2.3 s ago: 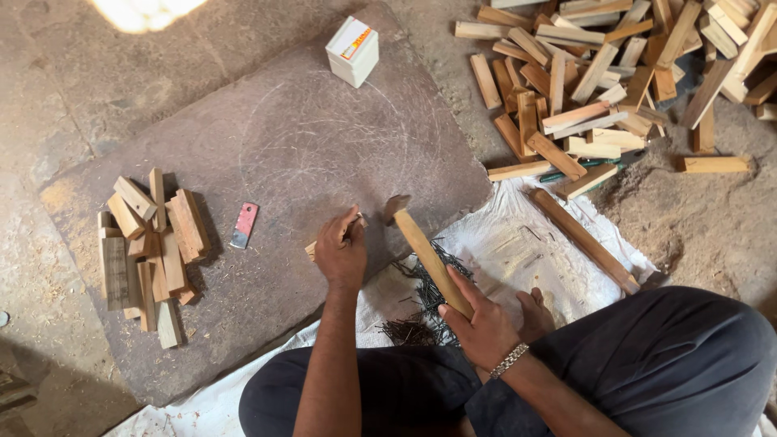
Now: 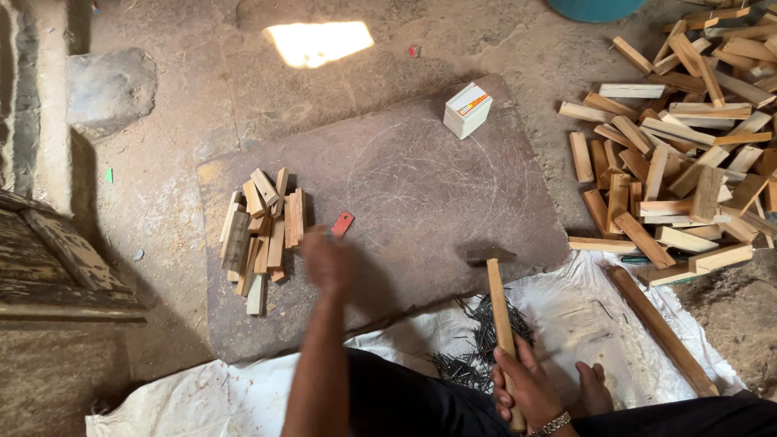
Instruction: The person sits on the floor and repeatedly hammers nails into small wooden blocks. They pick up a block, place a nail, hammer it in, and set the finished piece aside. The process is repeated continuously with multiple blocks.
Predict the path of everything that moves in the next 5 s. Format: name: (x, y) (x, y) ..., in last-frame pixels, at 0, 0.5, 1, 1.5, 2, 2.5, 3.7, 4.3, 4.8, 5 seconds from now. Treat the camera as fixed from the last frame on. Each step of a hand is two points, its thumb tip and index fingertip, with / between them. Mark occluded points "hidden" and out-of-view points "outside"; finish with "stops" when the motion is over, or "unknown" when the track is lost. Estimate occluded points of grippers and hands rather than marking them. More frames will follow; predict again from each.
brown wooden block with dark grain: (299, 215) (304, 217) (422, 261) (422, 259) (416, 265) stops
small dark nail: hidden hidden hidden hidden hidden hidden hidden (458, 329) (429, 285) (427, 257)
left hand: (333, 222)/(338, 234) (299, 233)/(298, 234) (399, 277)/(401, 265) (407, 270)/(404, 252) (410, 276)/(404, 254) (492, 358)/(479, 337) (484, 331)/(478, 329) (465, 331)/(467, 315) (435, 282)/(433, 278) (430, 253)/(433, 247)
right hand: (498, 351)/(498, 338) (496, 349)/(498, 333) (499, 358)/(500, 336) (491, 345)/(493, 327) (472, 329)/(487, 299) (474, 332)/(484, 303) (478, 336)/(481, 304) (485, 354)/(514, 315) (492, 361)/(508, 325) (499, 364)/(508, 332)

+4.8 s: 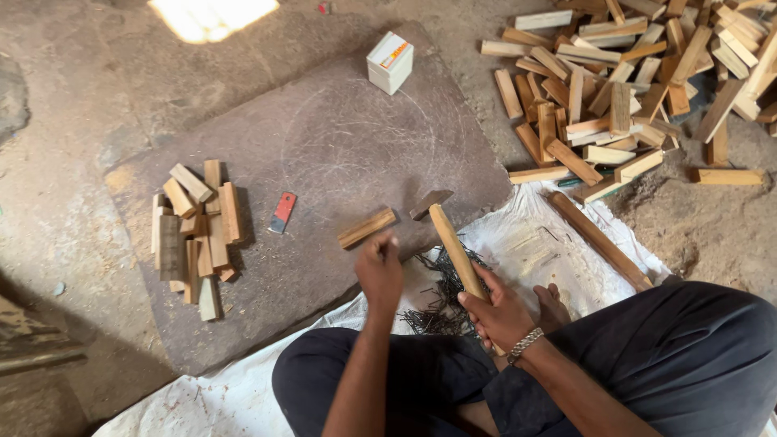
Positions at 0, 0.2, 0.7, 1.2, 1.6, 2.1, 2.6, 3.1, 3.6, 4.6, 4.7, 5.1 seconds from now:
wooden-handled hammer: (455, 250) (461, 255) (461, 257) (461, 256) (446, 244) (430, 226) (431, 218) (448, 245) (461, 249) (454, 251) (444, 247) (458, 252)
small dark nail: (388, 244) (381, 216) (381, 215) (383, 214) (381, 219) (381, 219) hidden hidden hidden hidden hidden hidden
left hand: (393, 239)/(391, 236) (383, 213)/(385, 205) (385, 213)/(384, 209) (388, 214)/(386, 209) (391, 217)/(374, 199) (392, 217)/(369, 195) (389, 218)/(359, 190) (383, 218)/(362, 191) (366, 240)/(348, 228) (448, 294)/(435, 283) (456, 306)/(443, 290) (452, 288)/(448, 287)
right hand: (460, 299)/(469, 264) (467, 300)/(470, 270) (466, 300)/(468, 274) (465, 301)/(468, 273) (462, 299)/(471, 256) (450, 283)/(453, 241) (454, 277)/(460, 244) (466, 301)/(473, 262) (459, 285)/(469, 244) (458, 298)/(465, 255) (453, 293)/(457, 249) (464, 293)/(473, 250)

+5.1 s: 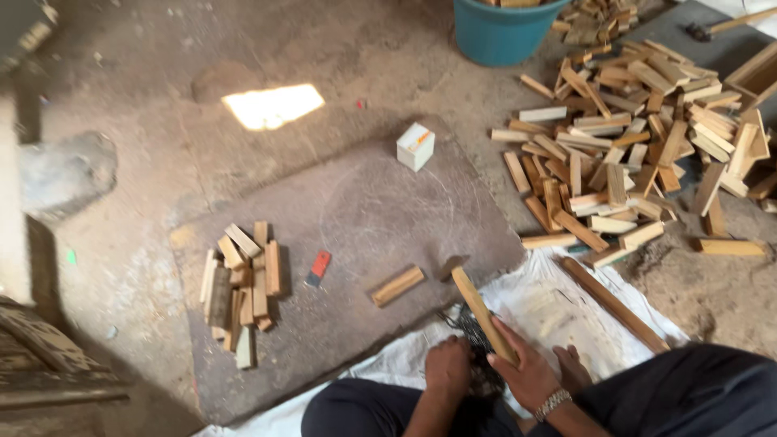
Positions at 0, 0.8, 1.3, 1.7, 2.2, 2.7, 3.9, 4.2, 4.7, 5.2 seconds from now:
brown wooden block with dark grain: (397, 285) (397, 285) (397, 285) (397, 285) (397, 285) (397, 285) (412, 282) (413, 278) (412, 279) (406, 282)
small dark nail: hidden hidden (455, 330) (461, 341) (459, 336) (460, 336) (412, 277) stops
left hand: (475, 349)/(470, 347) (474, 341)/(469, 338) (464, 329)/(463, 327) (467, 338)/(469, 328) (464, 332)/(466, 328) (465, 328)/(467, 331) (416, 273)/(415, 266) (412, 271)/(409, 267) (412, 274)/(409, 269) (417, 278)/(416, 268)

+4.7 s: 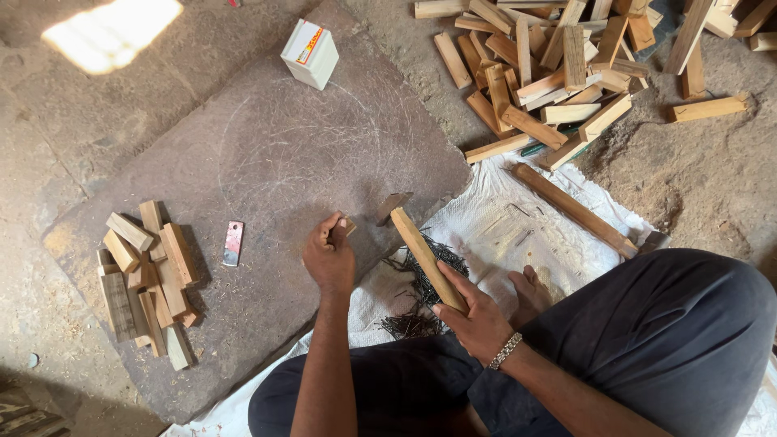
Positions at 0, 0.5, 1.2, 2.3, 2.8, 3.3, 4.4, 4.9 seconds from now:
wooden-handled hammer: (424, 255) (422, 254) (389, 242) (414, 254) (421, 248) (430, 243) (428, 252) (422, 251)
brown wooden block with dark grain: (334, 237) (330, 241) (331, 237) (330, 236) (337, 199) (332, 219) (615, 118) (615, 118)
light orange wooden block: (178, 255) (178, 255) (178, 255) (178, 255) (178, 255) (178, 255) (329, 232) (327, 236)
left hand: (342, 221)/(339, 216) (349, 224)/(345, 214) (354, 224)/(321, 201) (330, 223)/(310, 198) (339, 205)/(330, 192) (376, 211)/(366, 186) (313, 248)/(310, 241) (318, 245)/(310, 235)
right hand: (435, 311)/(441, 261) (436, 308)/(441, 260) (419, 295)/(409, 248) (430, 301)/(430, 253) (416, 282)/(420, 238) (438, 281)/(443, 248) (438, 293)/(441, 258) (431, 296)/(428, 267)

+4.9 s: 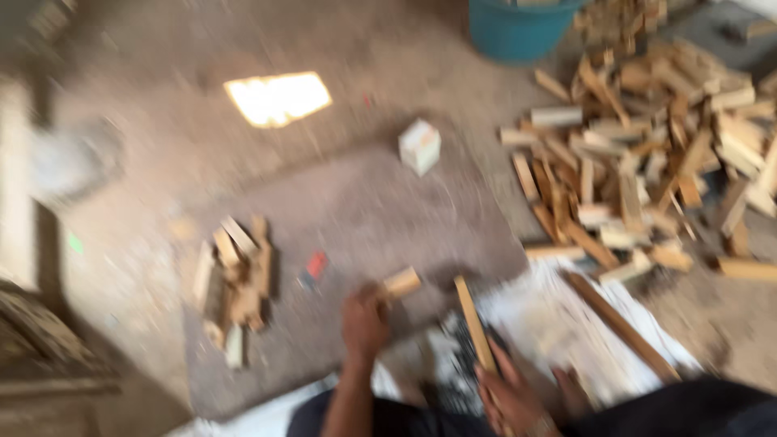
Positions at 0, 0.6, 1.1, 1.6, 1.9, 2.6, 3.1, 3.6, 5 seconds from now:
left hand: (387, 293)/(383, 282) (397, 292)/(391, 287) (401, 292)/(395, 288) (391, 296)/(394, 288) (392, 298)/(385, 284) (486, 365)/(478, 353) (466, 337)/(468, 329) (428, 309)/(424, 299) (409, 271)/(409, 266)
right hand: (475, 370)/(476, 342) (449, 333)/(461, 295) (454, 331)/(467, 294) (474, 374)/(486, 342) (471, 375)/(483, 332) (467, 361)/(478, 318) (467, 359)/(479, 321) (472, 365)/(481, 329) (474, 368)/(483, 338)

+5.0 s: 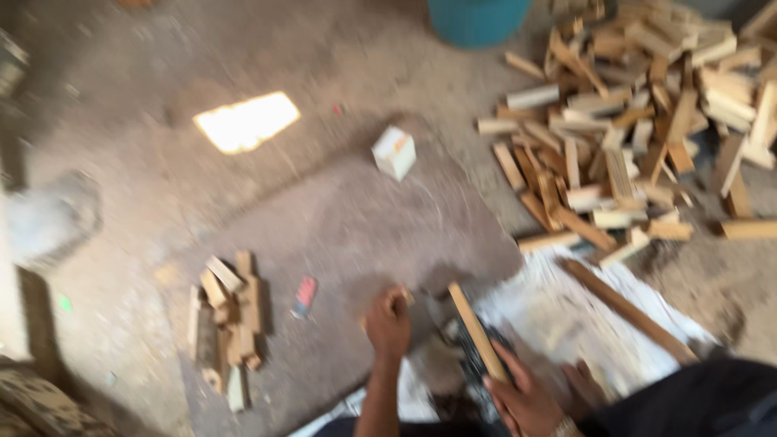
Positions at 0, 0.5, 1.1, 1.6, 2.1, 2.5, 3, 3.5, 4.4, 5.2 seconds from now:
wooden-handled hammer: (476, 330) (472, 324) (467, 323) (443, 314) (441, 305) (444, 309) (445, 323) (446, 314) (480, 315) (477, 312)
left hand: (403, 286)/(401, 281) (406, 282)/(403, 272) (410, 292)/(391, 267) (403, 289)/(386, 263) (404, 288)/(378, 259) (407, 288)/(372, 258) (397, 298)/(365, 262) (397, 286)/(362, 256) (393, 310)/(393, 291) (487, 353)/(474, 346)
right hand: (483, 378)/(489, 342) (466, 361)/(471, 320) (483, 379)/(485, 330) (472, 372)/(467, 325) (465, 361)/(461, 316) (464, 359)/(459, 315) (467, 371)/(464, 329) (467, 371)/(466, 324) (465, 357)/(479, 305) (478, 363)/(489, 316)

